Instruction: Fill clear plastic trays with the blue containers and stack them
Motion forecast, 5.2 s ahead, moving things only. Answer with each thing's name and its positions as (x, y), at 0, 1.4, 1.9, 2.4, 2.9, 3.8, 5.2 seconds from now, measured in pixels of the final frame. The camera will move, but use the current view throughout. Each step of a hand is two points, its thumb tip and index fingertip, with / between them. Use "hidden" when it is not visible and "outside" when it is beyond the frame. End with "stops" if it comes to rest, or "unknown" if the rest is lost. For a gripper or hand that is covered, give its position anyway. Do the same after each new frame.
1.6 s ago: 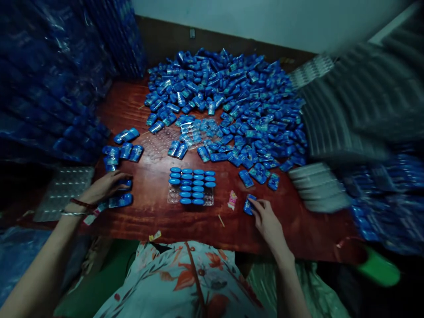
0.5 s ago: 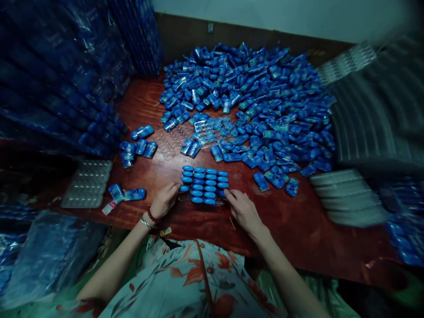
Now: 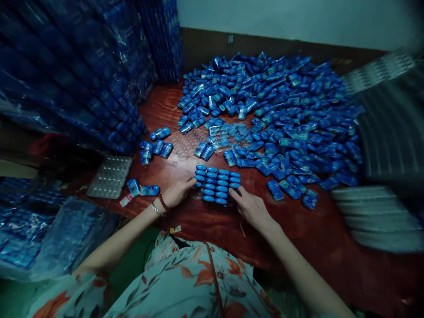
small blue container: (150, 190) (176, 182) (192, 184) (199, 186) stops
small blue container: (275, 190) (275, 188) (258, 196) (234, 196) (233, 189) stops
small blue container: (134, 187) (134, 187) (134, 187) (134, 187) (149, 183) (177, 176) (196, 190)
left hand: (193, 188)/(200, 187) (182, 186)/(177, 182) (189, 187)/(191, 182) (195, 190)/(201, 190) (149, 182)/(144, 173) (180, 179)/(176, 174) (189, 193)/(196, 189)
right hand: (239, 199)/(228, 190) (276, 190)/(281, 184) (258, 194)/(262, 186) (241, 205)/(230, 196) (236, 201)/(224, 194) (257, 191)/(253, 182) (264, 194)/(268, 186)

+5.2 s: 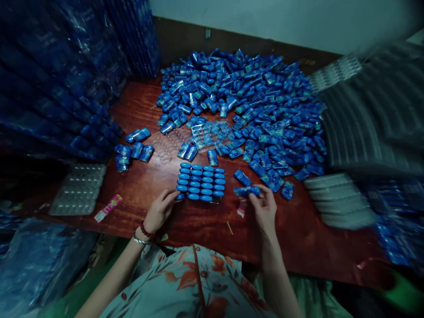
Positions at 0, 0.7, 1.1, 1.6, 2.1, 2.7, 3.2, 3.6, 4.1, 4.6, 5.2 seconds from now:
clear plastic tray filled with blue containers: (201, 184) (201, 184) (201, 185) (194, 172) hidden hidden hidden hidden hidden hidden hidden
clear plastic tray: (212, 134) (212, 134) (212, 134) (212, 134) (212, 134) (212, 134) (212, 134) (212, 134) (212, 134) (221, 135) (189, 197)
small blue container: (183, 182) (183, 182) (183, 182) (132, 171) hidden hidden hidden hidden hidden hidden hidden
small blue container: (219, 187) (219, 187) (219, 186) (190, 158) hidden hidden hidden hidden hidden hidden hidden
small blue container: (182, 188) (182, 188) (183, 188) (136, 182) hidden hidden hidden hidden hidden hidden hidden
small blue container: (180, 196) (179, 195) (181, 196) (122, 206) hidden hidden hidden hidden hidden hidden hidden
small blue container: (246, 191) (216, 199) (218, 199) hidden hidden hidden hidden hidden hidden hidden hidden
left hand: (173, 199)/(181, 194) (179, 199)/(189, 195) (184, 197)/(178, 180) (180, 171)/(173, 152) unknown
right hand: (247, 192)/(251, 184) (223, 205)/(211, 203) (223, 199)/(225, 186) unknown

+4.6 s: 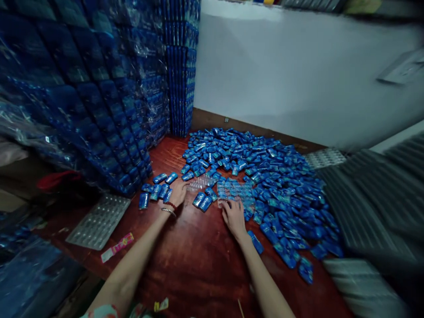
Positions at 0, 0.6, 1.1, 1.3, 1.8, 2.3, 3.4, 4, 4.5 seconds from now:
clear plastic tray: (235, 193) (204, 252) (211, 255) stops
clear plastic tray: (198, 186) (195, 191) (173, 219) (167, 215) (162, 219) stops
small blue container: hidden (199, 199) (199, 199) (199, 199) (201, 197) (198, 195) hidden (221, 242) (221, 242)
small blue container: hidden (206, 203) (206, 203) (204, 203) (209, 210) (217, 211) hidden (222, 250) (222, 250)
small blue container: hidden hidden hidden hidden hidden hidden (238, 229) (239, 234) (203, 218)
small blue container: hidden (254, 242) (254, 242) (254, 242) (254, 242) (254, 242) (254, 242) (253, 240) (219, 281)
left hand: (185, 186)/(191, 183) (187, 200)/(189, 196) (154, 233)/(164, 226) (142, 231)/(154, 220) (200, 199)/(203, 191) (198, 201)/(199, 196) (199, 238)/(207, 235) (242, 237)/(241, 221) (203, 219)/(204, 217)
right hand: (225, 209)/(220, 203) (190, 275)/(186, 277) (223, 219)/(218, 214) (207, 206)/(204, 197) (216, 216)/(216, 202) (216, 215)/(216, 208) (214, 239)/(207, 235) (249, 242)/(255, 234) (224, 281)/(225, 267)

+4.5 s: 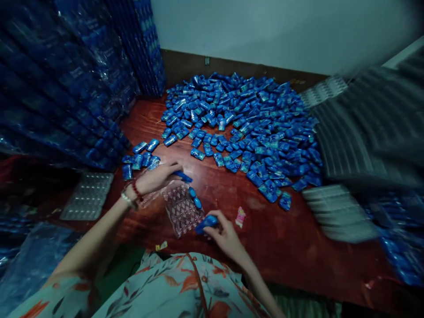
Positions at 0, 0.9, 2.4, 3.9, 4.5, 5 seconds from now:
small blue container: (184, 177) (183, 196) (193, 188) stops
small blue container: (206, 223) (203, 204) (200, 188) stops
small blue container: hidden hidden hidden (228, 195) (214, 193) (202, 191)
left hand: (184, 177)/(187, 176) (181, 199)/(188, 196) (192, 184)/(194, 179) (184, 196)/(192, 192) (187, 202)/(197, 194) (197, 151)/(189, 151)
right hand: (210, 223)/(211, 213) (207, 207)/(203, 202) (216, 188)/(214, 179) (230, 200)/(232, 194) (200, 201)/(195, 198) (234, 169)/(240, 168)

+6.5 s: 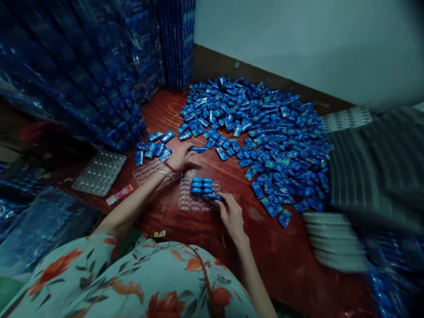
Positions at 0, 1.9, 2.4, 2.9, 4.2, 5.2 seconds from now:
small blue container: (198, 149) (201, 191) stops
small blue container: hidden (204, 146) (184, 188) (193, 198) (197, 195) (197, 195)
small blue container: hidden (236, 168) (214, 203) (213, 205) (209, 200) (209, 200)
left hand: (197, 152)/(199, 151) (209, 147)/(209, 142) (184, 187)/(182, 184) (185, 199)/(193, 197) (164, 145)/(152, 136) (216, 165)/(222, 159)
right hand: (218, 200)/(214, 194) (232, 174)/(232, 170) (217, 208)/(209, 199) (215, 211)/(206, 208) (219, 163)/(215, 161) (214, 170)/(221, 166)

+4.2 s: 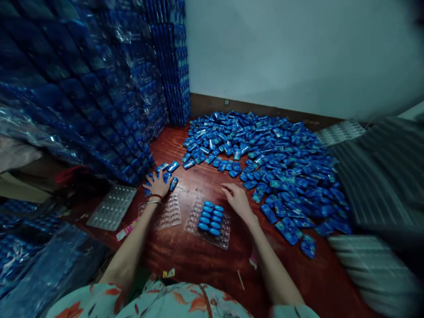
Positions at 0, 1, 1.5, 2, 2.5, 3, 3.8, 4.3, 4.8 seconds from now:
small blue container: hidden (224, 183) (191, 222) (193, 230) (193, 238) (199, 231) (204, 224) stops
small blue container: hidden (225, 195) (227, 245) (223, 249) (216, 238) (214, 239) (213, 228) stops
small blue container: hidden hidden (202, 183) (202, 183) (202, 183) (202, 183) (202, 183) (202, 180) (194, 190)
small blue container: hidden hidden (209, 184) (209, 184) (209, 184) (209, 184) (209, 184) (214, 184) (235, 202)
left hand: (171, 174)/(160, 167) (221, 189)/(227, 182) (190, 221)/(188, 216) (191, 234)/(194, 220) (188, 240)/(192, 230) (189, 233)/(196, 230) (201, 212)/(194, 212) (201, 185)/(206, 176) (195, 190)/(195, 188)
right hand: (223, 188)/(219, 185) (220, 195)/(227, 189) (235, 251)/(234, 243) (225, 262)/(224, 246) (220, 244)/(218, 236) (219, 245)/(218, 238) (214, 233)/(217, 228) (217, 185)/(214, 181) (241, 202)/(239, 201)

